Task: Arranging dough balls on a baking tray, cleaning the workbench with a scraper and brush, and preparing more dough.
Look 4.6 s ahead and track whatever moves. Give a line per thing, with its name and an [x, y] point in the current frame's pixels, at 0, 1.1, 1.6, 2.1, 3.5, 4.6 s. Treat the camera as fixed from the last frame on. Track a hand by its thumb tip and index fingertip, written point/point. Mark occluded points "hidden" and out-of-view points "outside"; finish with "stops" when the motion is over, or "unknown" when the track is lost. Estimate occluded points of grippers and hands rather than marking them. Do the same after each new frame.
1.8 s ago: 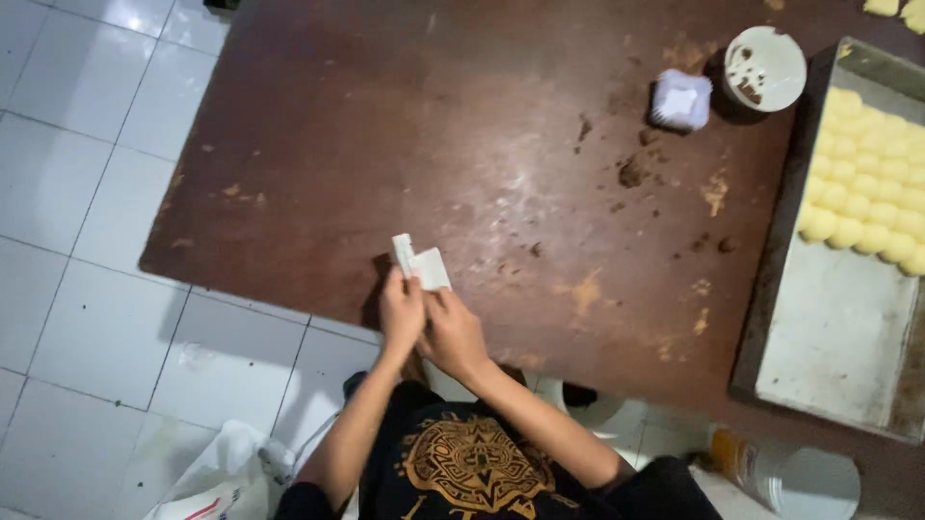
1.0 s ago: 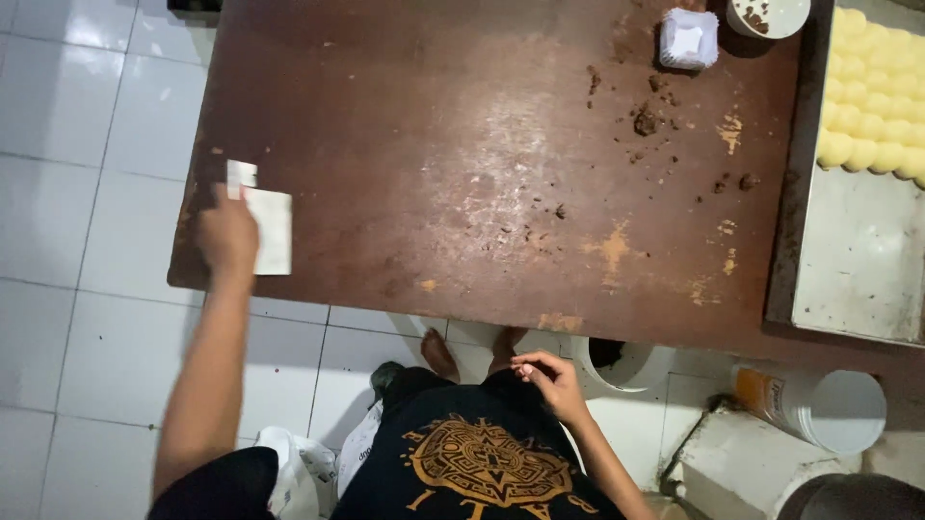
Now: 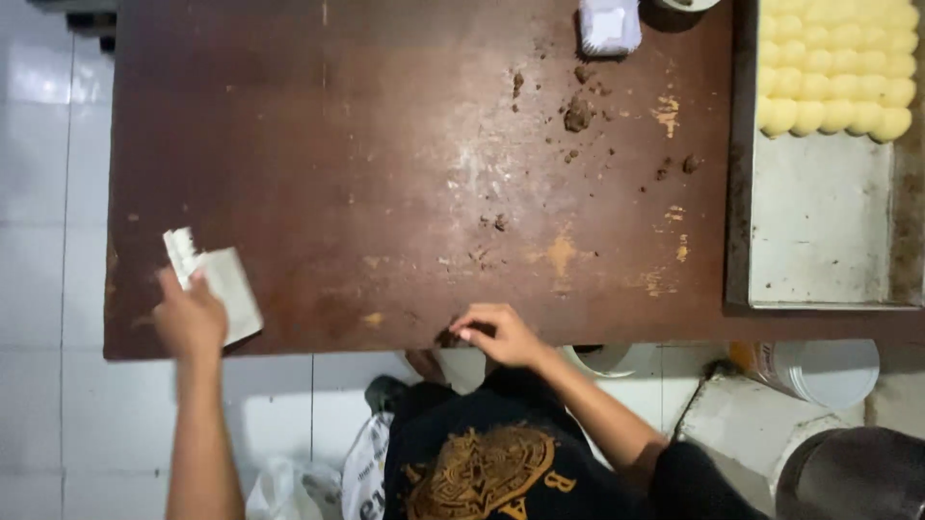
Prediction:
metal dough scraper: [215, 289] [541, 232] [508, 274] [557, 177] [671, 213] [428, 61]
left hand: [209, 266]/[197, 269] [536, 237]/[505, 222] [507, 316]/[492, 306] [432, 324]/[403, 304] [429, 330]/[388, 306] [185, 323]/[154, 330]
right hand: [464, 331]/[458, 328] [585, 288]/[591, 252] [538, 282]/[530, 257] [590, 194]/[574, 165] [688, 212]/[682, 188] [451, 97]/[453, 93]

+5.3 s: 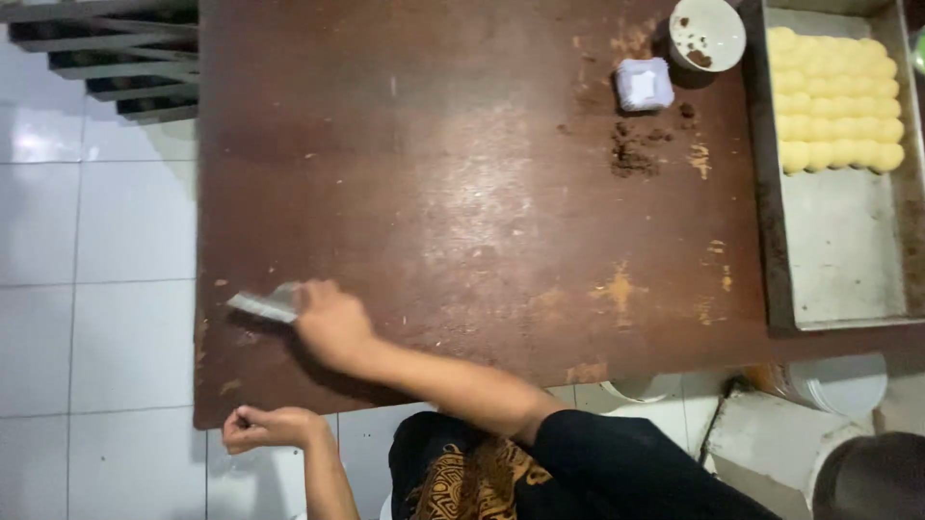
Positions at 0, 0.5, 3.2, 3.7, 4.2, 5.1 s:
metal dough scraper: [273, 303] [474, 145] [689, 126] [733, 153] stops
left hand: [236, 407]/[230, 417] [202, 404]/[200, 409] unknown
right hand: [315, 316]/[311, 294] [488, 184]/[492, 171] [685, 142]/[714, 113] [713, 350]/[701, 341] [833, 340]/[819, 333] outside

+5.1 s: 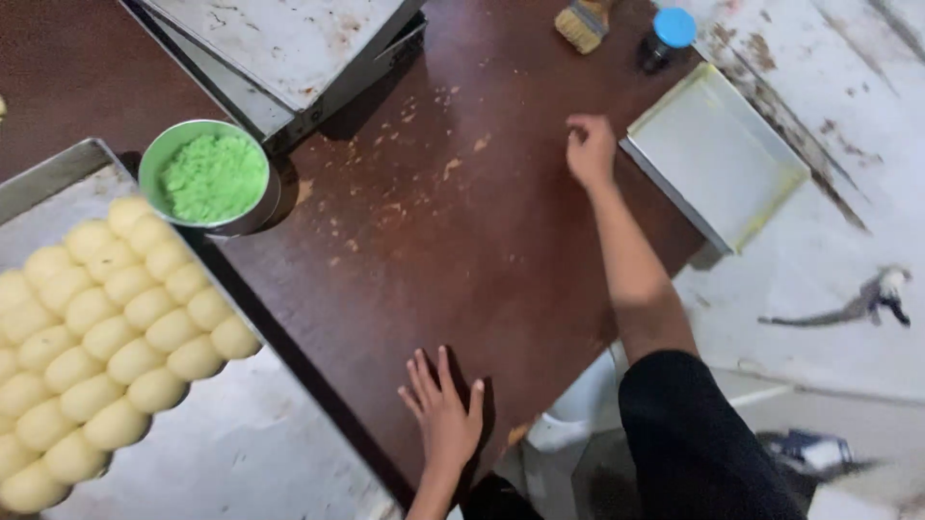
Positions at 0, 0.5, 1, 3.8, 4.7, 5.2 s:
wide brush with orange-tipped handle: [587, 20] [587, 33] [553, 98] hidden outside outside
left hand: [479, 383]/[438, 349] [504, 402]/[442, 356] [510, 389]/[457, 338] [491, 382]/[441, 349] outside outside
right hand: [574, 133]/[570, 123] [581, 18]/[598, 9] [559, 73]/[567, 77] unknown

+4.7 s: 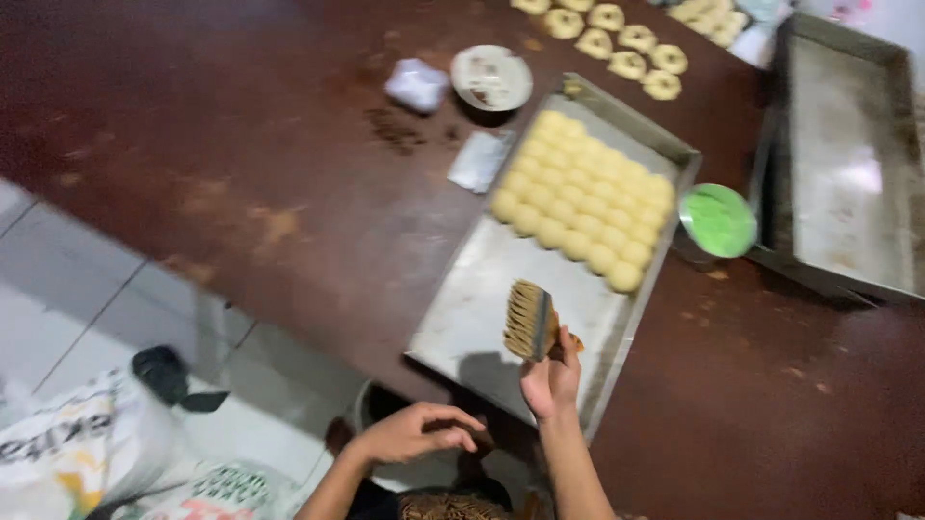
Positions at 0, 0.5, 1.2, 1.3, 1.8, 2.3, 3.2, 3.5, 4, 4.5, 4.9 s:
wide brush with orange-tipped handle: [542, 325] [336, 215] [218, 123] [187, 90] outside outside outside outside [54, 32] outside outside
left hand: [460, 436]/[478, 431] [255, 431]/[251, 430] [20, 197]/[34, 210] outside outside outside outside outside/[5, 93] outside/[10, 99] outside/[14, 99] outside/[19, 109]
right hand: [568, 329]/[553, 312] [364, 228]/[359, 230] [234, 109]/[229, 111] [195, 80]/[197, 79] outside outside outside outside [56, 49]/[50, 35] outside outside

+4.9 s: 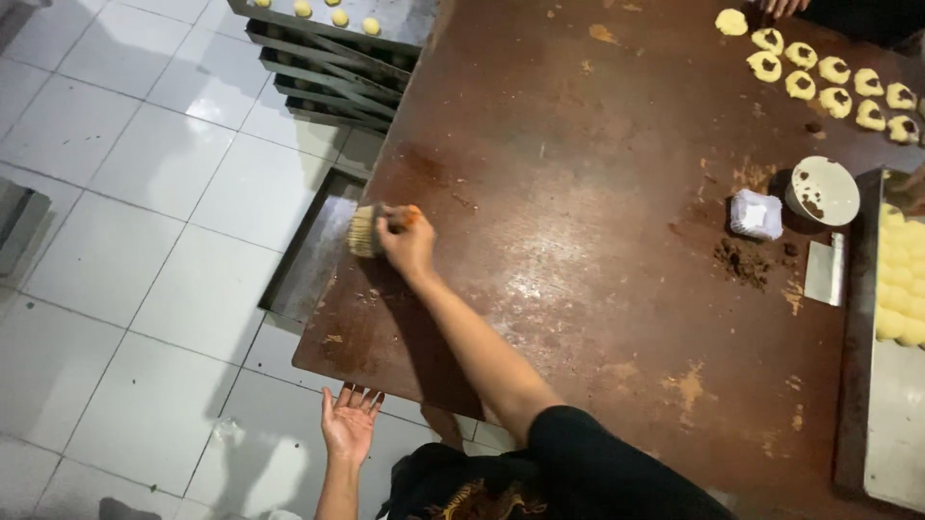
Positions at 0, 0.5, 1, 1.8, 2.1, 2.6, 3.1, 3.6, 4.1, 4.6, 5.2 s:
wide brush with orange-tipped handle: [380, 227] [482, 297] [384, 318] [363, 346] [514, 398] [343, 352] [575, 400] [364, 249] [616, 344] [406, 223] [499, 251]
left hand: [321, 388]/[355, 371] [317, 384]/[354, 372] [315, 393]/[349, 387] [307, 373]/[352, 368] [300, 375]/[350, 373] [306, 386]/[353, 375] [301, 374]/[341, 370] [312, 363]/[337, 367] [302, 368]/[325, 361] [315, 362]/[331, 357] [310, 369]/[332, 369]
right hand: [383, 220]/[392, 214] [476, 297]/[482, 280] [390, 321]/[392, 308] [367, 347]/[367, 328] [512, 398]/[513, 380] [342, 356]/[340, 337] [568, 399]/[568, 383] [360, 246]/[361, 233] [605, 334]/[608, 324] [404, 225]/[414, 217] [492, 248]/[488, 243]

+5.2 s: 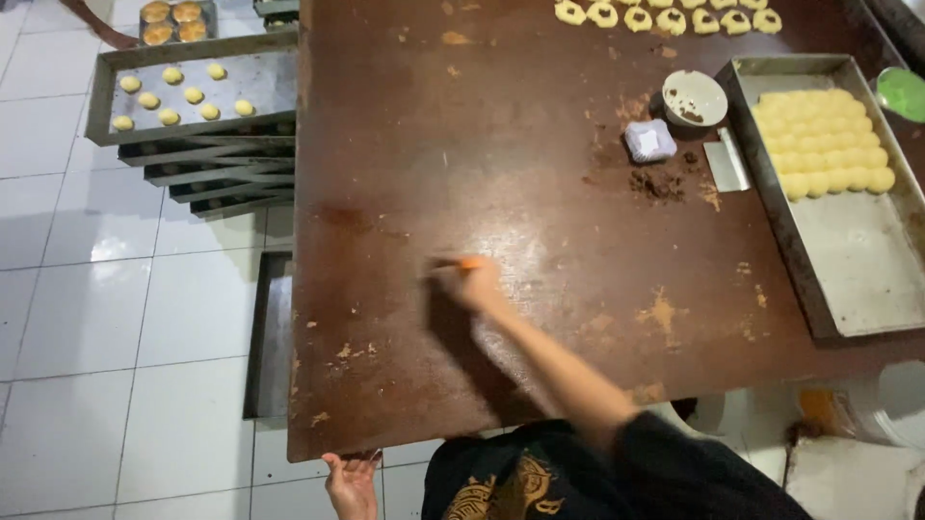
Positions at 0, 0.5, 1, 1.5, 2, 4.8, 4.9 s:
wide brush with orange-tipped handle: [451, 267] [585, 279] [427, 386] [741, 363] [792, 377] outside outside
left hand: [321, 457]/[343, 446] [310, 460]/[327, 442] [360, 478]/[351, 476] [538, 426]/[504, 408] [699, 371]/[699, 352] [908, 313]/[908, 287] outside
right hand: [444, 267]/[437, 264] [572, 281]/[571, 273] [428, 390]/[420, 374] [740, 359]/[731, 346] [806, 374]/[789, 353] outside outside

